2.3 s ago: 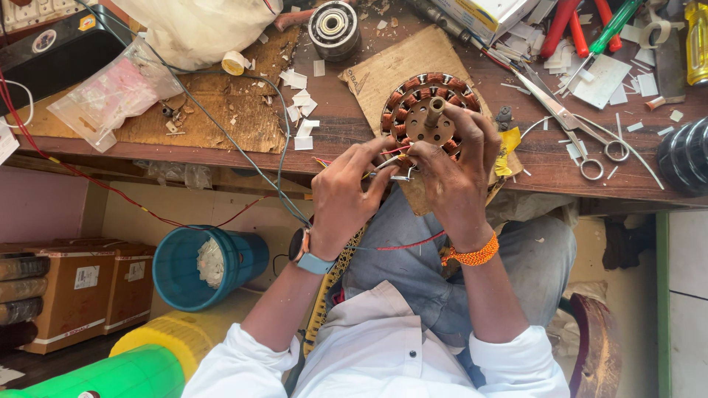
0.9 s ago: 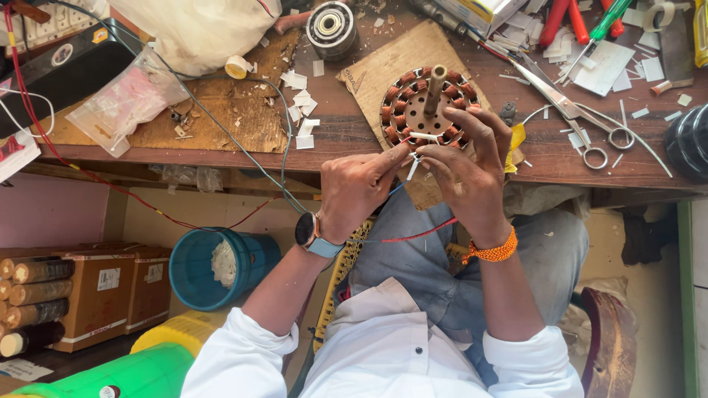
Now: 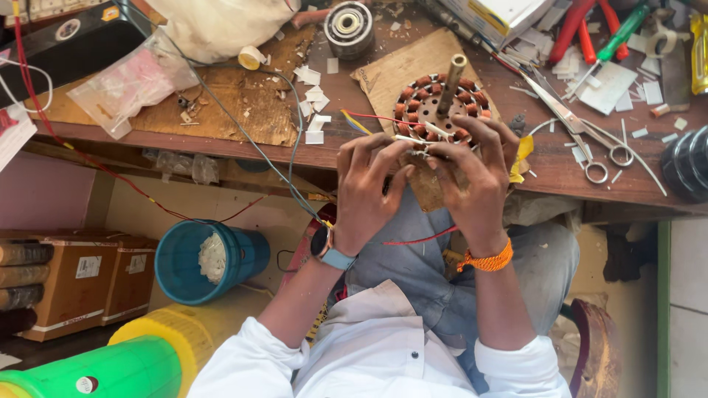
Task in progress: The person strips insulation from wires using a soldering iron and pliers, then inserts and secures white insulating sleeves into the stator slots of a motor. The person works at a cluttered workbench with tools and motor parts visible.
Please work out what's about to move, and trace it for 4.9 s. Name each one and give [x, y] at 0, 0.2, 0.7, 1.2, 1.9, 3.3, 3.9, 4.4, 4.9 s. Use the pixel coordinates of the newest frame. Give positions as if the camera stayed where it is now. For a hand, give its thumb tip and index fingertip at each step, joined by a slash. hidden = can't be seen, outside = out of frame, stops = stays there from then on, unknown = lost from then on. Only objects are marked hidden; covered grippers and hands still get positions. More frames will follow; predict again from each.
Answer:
colored lead wires with white sleeves: [400, 137] [398, 138] [393, 141] [387, 145] [384, 156] [407, 154] [418, 158] [410, 159] [416, 153]
left hand: [405, 169]/[405, 146] [404, 162]/[405, 149] [397, 158]/[396, 147] [398, 169]/[394, 153] [391, 173]/[387, 162] [422, 169]/[427, 149] [407, 162]/[408, 142] [407, 175]/[402, 169] [410, 150]/[407, 144]
right hand: [429, 161]/[435, 145] [417, 162]/[420, 148] [414, 160]/[419, 151] [403, 167]/[407, 156] [402, 164]/[410, 155] [455, 146]/[455, 137] stops

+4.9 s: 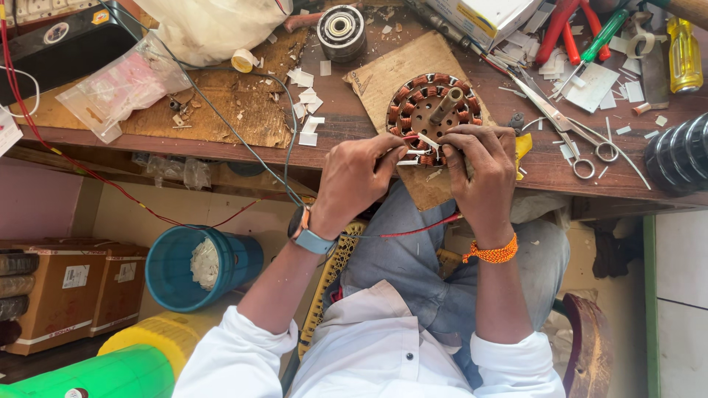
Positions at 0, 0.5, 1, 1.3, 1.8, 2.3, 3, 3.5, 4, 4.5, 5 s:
left hand: [404, 150]/[400, 144] [423, 143]/[423, 130] [418, 151]/[424, 135] [412, 154]/[428, 141] [415, 154]/[436, 128] [418, 148]/[430, 133] [410, 151]/[413, 139] [422, 153]/[416, 140] [418, 148]/[430, 113] [415, 148]/[420, 112] [407, 149]/[403, 138]

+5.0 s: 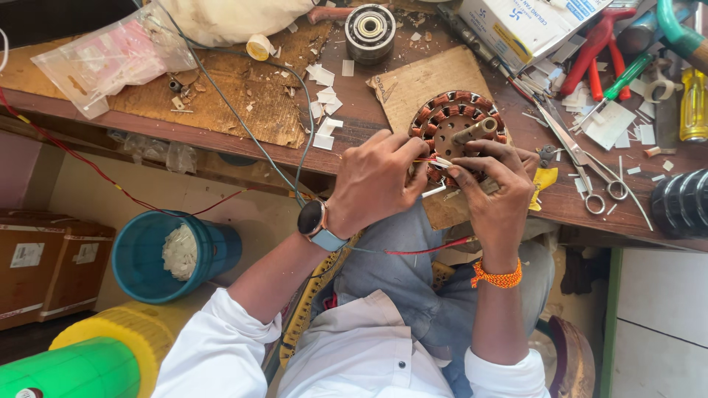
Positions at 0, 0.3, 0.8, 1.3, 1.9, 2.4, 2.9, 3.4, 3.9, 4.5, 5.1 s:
colored lead wires with white sleeves: [430, 166] [428, 165] [440, 170] [442, 170] [437, 165] [444, 163] [446, 166] [443, 162] [416, 160] stops
steel scissors: [577, 156] [577, 156] [577, 156] [577, 156] [577, 156] [577, 156] [577, 156] [582, 169] [590, 193] [584, 249] [578, 236]
white insulation sheet with green print: [607, 124] [607, 124] [607, 124] [607, 124] [607, 124] [607, 124] [607, 124] [607, 124] [607, 124] [617, 120] [659, 101]
long white sleeve tubing: [617, 180] [617, 180] [617, 180] [617, 180] [617, 180] [617, 180] [612, 174] [610, 160] stops
left hand: [426, 164]/[422, 152] [430, 165]/[424, 156] [433, 169]/[448, 148] [438, 167]/[444, 153] [441, 160]/[447, 149] [438, 165]/[443, 153] [430, 166]/[432, 157] [424, 165]/[429, 160] [536, 169]/[542, 159] [593, 139]/[611, 122] [627, 95]/[621, 93]
right hand: [450, 170]/[457, 158] [448, 171]/[456, 159] [450, 170]/[455, 159] [437, 197]/[446, 178] [451, 172]/[459, 167] [454, 172]/[461, 164] [631, 229]/[637, 227] [586, 213]/[614, 191] [576, 244]/[634, 192] [572, 292]/[598, 255] [534, 273]/[534, 246]

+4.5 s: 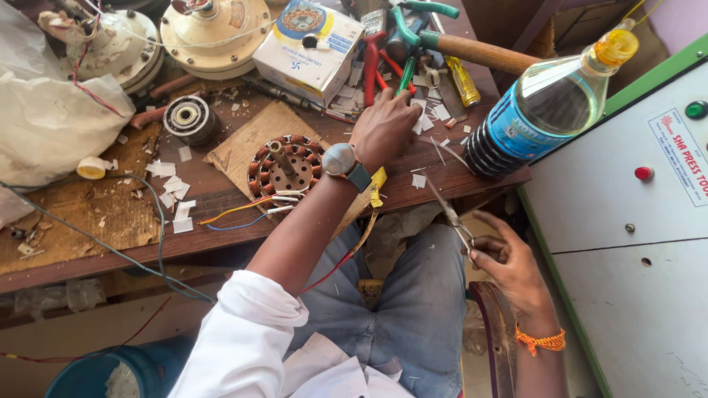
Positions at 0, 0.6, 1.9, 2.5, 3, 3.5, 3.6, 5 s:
colored lead wires with white sleeves: [257, 209] [257, 209] [257, 209] [257, 209] [257, 209] [267, 201] [269, 205] [288, 200]
steel scissors: [452, 217] [435, 209] [412, 205] [431, 158] stops
white insulation sheet with green print: [418, 111] [426, 89] [403, 143] [413, 149] stops
small insulation paper strip: hidden hidden hidden [362, 232] [384, 225] [296, 183] [305, 176] [309, 191]
left hand: [412, 130]/[416, 113] [403, 93]/[403, 92] [389, 137]/[393, 144] [348, 232]/[354, 229] [351, 246]/[356, 248] [282, 225]/[256, 178] [282, 223]/[257, 180] [300, 207]/[301, 183]
right hand: [468, 255]/[474, 215] [425, 254]/[421, 231] [417, 249]/[407, 243] [442, 187]/[441, 168] [385, 219]/[373, 217] [304, 176]/[311, 138] [308, 168]/[318, 135] [316, 185]/[325, 172]

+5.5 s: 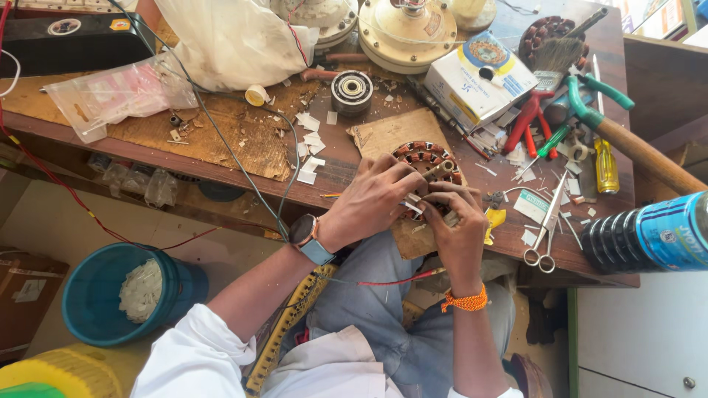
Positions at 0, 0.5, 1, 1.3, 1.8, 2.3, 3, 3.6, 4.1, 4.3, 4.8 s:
colored lead wires with white sleeves: [407, 203] [402, 202] [410, 202] [416, 202] [415, 203] [422, 208] [425, 205] [403, 198] stops
white cable tie: hidden hidden hidden hidden hidden hidden hidden [89, 130] [70, 120] hidden hidden
left hand: [402, 209]/[419, 187] [406, 206]/[415, 192] [410, 204]/[415, 193] [410, 206]/[415, 196] [412, 206]/[412, 199] [420, 202]/[421, 200] [422, 203]/[427, 193] [95, 123]/[80, 107] [49, 121]/[37, 121] [101, 159]/[88, 160] [260, 351]/[320, 341]
right hand: [422, 206]/[428, 194] [414, 214]/[420, 201] [423, 207]/[427, 195] [434, 204]/[433, 190] [424, 206]/[428, 192] [435, 205]/[437, 196] [448, 204]/[445, 193] [448, 200]/[448, 193] [446, 202]/[447, 195] stops

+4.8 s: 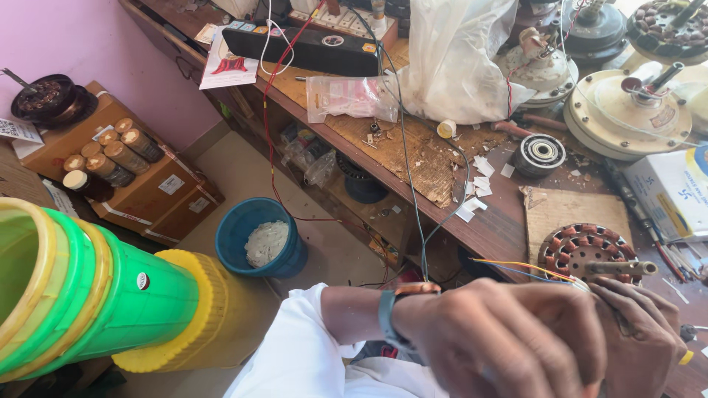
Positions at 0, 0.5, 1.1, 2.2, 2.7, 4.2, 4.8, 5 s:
colored lead wires with white sleeves: [542, 272] [566, 280] [558, 285] [561, 283] stops
white cable tie: hidden hidden hidden hidden hidden [536, 308] [542, 298] [550, 296]
left hand: [474, 344]/[529, 366] [573, 292]/[590, 277] [549, 289]/[571, 283] [551, 286]/[553, 278] [551, 287]/[551, 281] [549, 279]/[553, 274] stops
right hand: [594, 304]/[602, 291] [586, 297]/[593, 284] [572, 297]/[582, 283] outside outside [492, 324]/[507, 321] [511, 308]/[522, 303] [520, 302]/[530, 297]

